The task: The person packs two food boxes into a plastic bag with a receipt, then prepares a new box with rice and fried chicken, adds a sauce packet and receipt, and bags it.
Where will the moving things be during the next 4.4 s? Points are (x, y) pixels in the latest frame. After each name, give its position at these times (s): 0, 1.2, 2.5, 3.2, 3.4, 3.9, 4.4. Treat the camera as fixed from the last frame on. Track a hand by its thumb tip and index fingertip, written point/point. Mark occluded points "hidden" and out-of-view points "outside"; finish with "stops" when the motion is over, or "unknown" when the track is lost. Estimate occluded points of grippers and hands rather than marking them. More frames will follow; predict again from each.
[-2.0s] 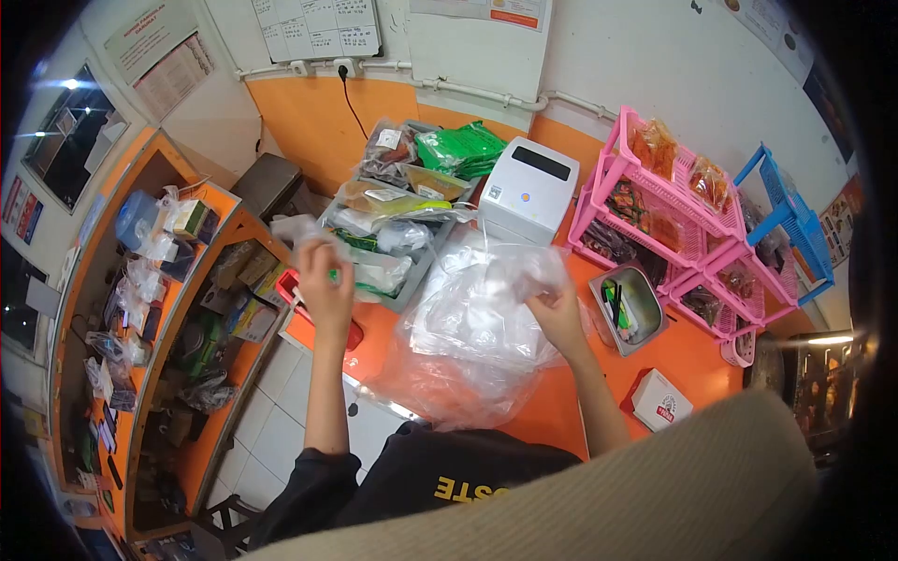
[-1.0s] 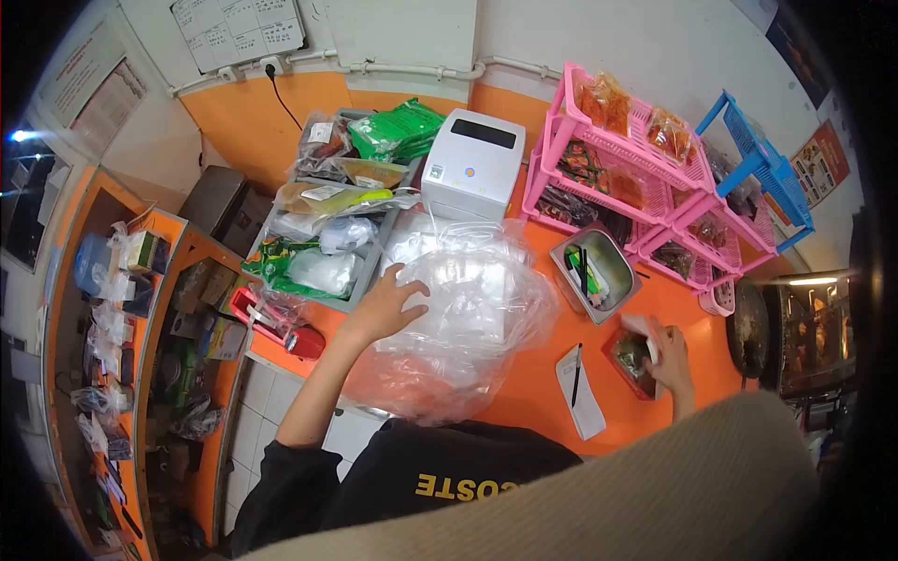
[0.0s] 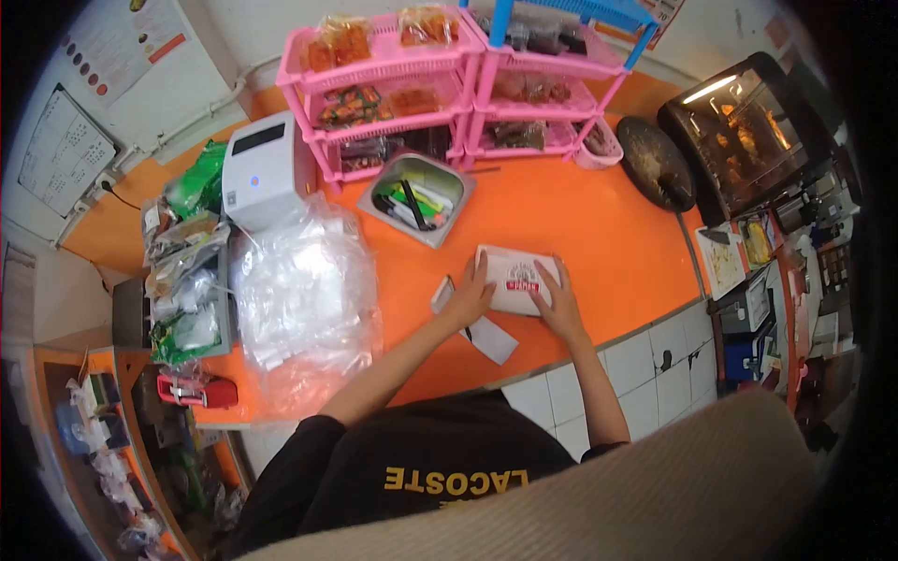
white and red food box: (518, 280) (528, 277) (417, 268) (262, 313) stops
clear plastic bag: (309, 280) (309, 280) (309, 280) (273, 286) (262, 293) (265, 323) (206, 319)
white paper receipt: (480, 330) (480, 330) (480, 330) (480, 330) (480, 330) (478, 319) (288, 298)
left hand: (494, 283)/(480, 251) (498, 307)/(509, 265) (268, 319)/(256, 310) (239, 343)/(233, 308) (233, 335)/(227, 307) (217, 320)/(216, 309) (331, 408)/(364, 382)
right hand: (533, 291)/(539, 262) (544, 309)/(536, 277) (457, 314)/(427, 236) (295, 332)/(240, 305) (283, 329)/(247, 302) (510, 333)/(515, 342) (293, 321)/(315, 330)

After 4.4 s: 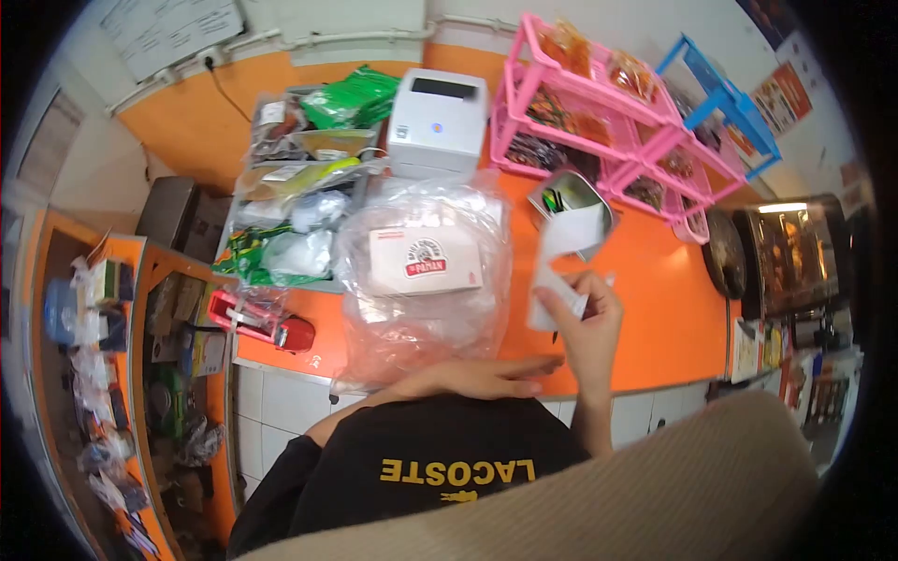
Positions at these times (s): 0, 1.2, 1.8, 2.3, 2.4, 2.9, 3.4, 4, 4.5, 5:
clear plastic bag: (424, 266) (424, 266) (424, 266) (401, 239) (398, 233) (383, 241) (412, 248) (443, 249) (466, 240) (462, 228)
white paper receipt: (558, 266) (387, 276) (360, 273) (432, 261) (432, 257) (393, 248) (414, 257) (412, 253) (414, 258) (417, 261)
left hand: (535, 384)/(552, 365) (333, 225)/(344, 201) (301, 233)/(324, 209) (359, 269)/(327, 242) (354, 260)/(324, 233) (311, 229)/(317, 216) (354, 257)/(353, 250) (455, 269)/(472, 253) (492, 272)/(484, 253) (489, 269)/(483, 256)
right hand: (549, 290)/(571, 306) (432, 319)/(435, 294) (444, 304)/(439, 299) (418, 261)/(429, 255) (409, 262)/(425, 253) (372, 246)/(373, 244) (376, 258)/(385, 242) (478, 245)/(475, 229) (534, 261)/(537, 223) (516, 212)/(499, 170)

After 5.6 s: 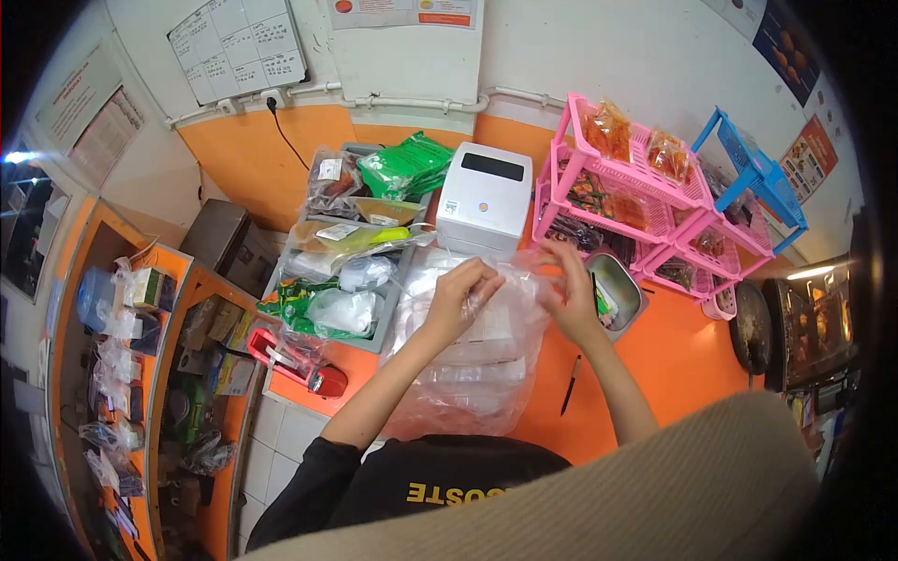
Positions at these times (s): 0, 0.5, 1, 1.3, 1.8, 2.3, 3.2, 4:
white and red food box: (470, 328) (470, 328) (470, 328) (470, 328) (462, 333) (438, 338) (457, 339) (470, 357)
clear plastic bag: (494, 306) (467, 328) (453, 326) (490, 310) (485, 306) (441, 349) (424, 350) (445, 314)
left hand: (503, 288)/(494, 283) (521, 361)/(532, 343) (448, 348)/(437, 304) (462, 342)/(452, 314) (460, 332)/(458, 314) (472, 422)/(495, 380) (463, 331)/(445, 296) (468, 327)/(477, 332)
right hand: (514, 310)/(530, 248) (460, 337)/(451, 295) (467, 302)/(455, 291) (526, 273)/(514, 269) (490, 358)/(497, 291) (445, 343)/(439, 308) (419, 368)/(423, 337) (494, 366)/(500, 366)

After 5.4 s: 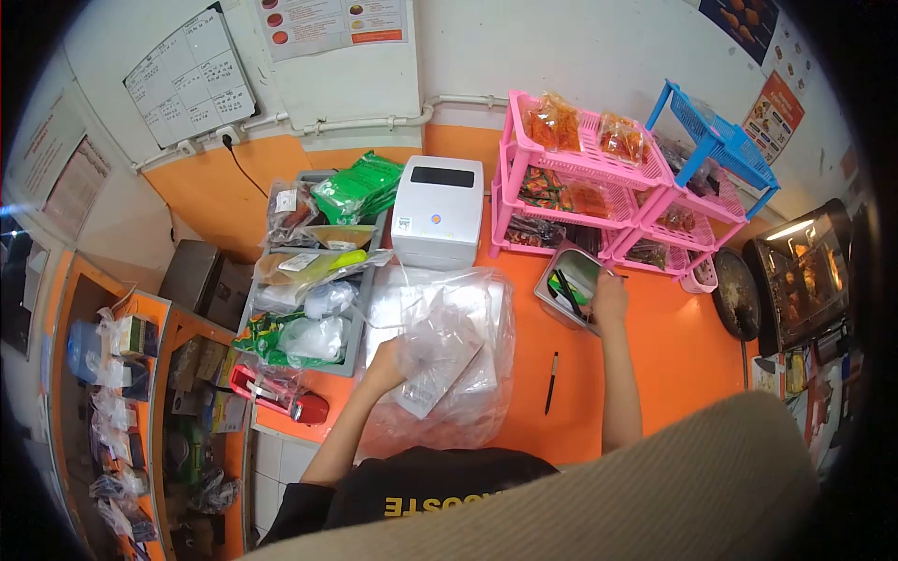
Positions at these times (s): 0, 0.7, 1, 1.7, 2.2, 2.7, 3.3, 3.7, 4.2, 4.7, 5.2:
white and red food box: (438, 367) (438, 367) (438, 367) (438, 367) (438, 367) (438, 367) (438, 367) (398, 391) outside outside outside
clear plastic bag: (438, 348) (437, 364) (438, 358) (424, 348) (422, 350) (426, 353) (449, 369) (408, 359) (258, 510) outside (162, 543)
white paper receipt: (432, 379) (432, 379) (432, 379) (432, 379) (432, 379) (432, 379) (432, 379) (421, 384) (304, 519) outside (184, 548)
left hand: (425, 362)/(426, 348) (418, 372)/(429, 361) (414, 362)/(415, 336) (421, 351)/(402, 326) (420, 353)/(401, 325) (419, 361)/(410, 335) (423, 372)/(434, 348) (400, 405)/(379, 370) (268, 538)/(254, 511) outside outside
right hand: (598, 287)/(604, 282) (457, 361)/(449, 352) (458, 364)/(456, 353) (445, 351)/(444, 350) (433, 362)/(433, 358) (435, 356)/(435, 349) (452, 366)/(453, 342) (419, 375)/(409, 341) (283, 534)/(254, 518) outside (177, 545)/(186, 551)

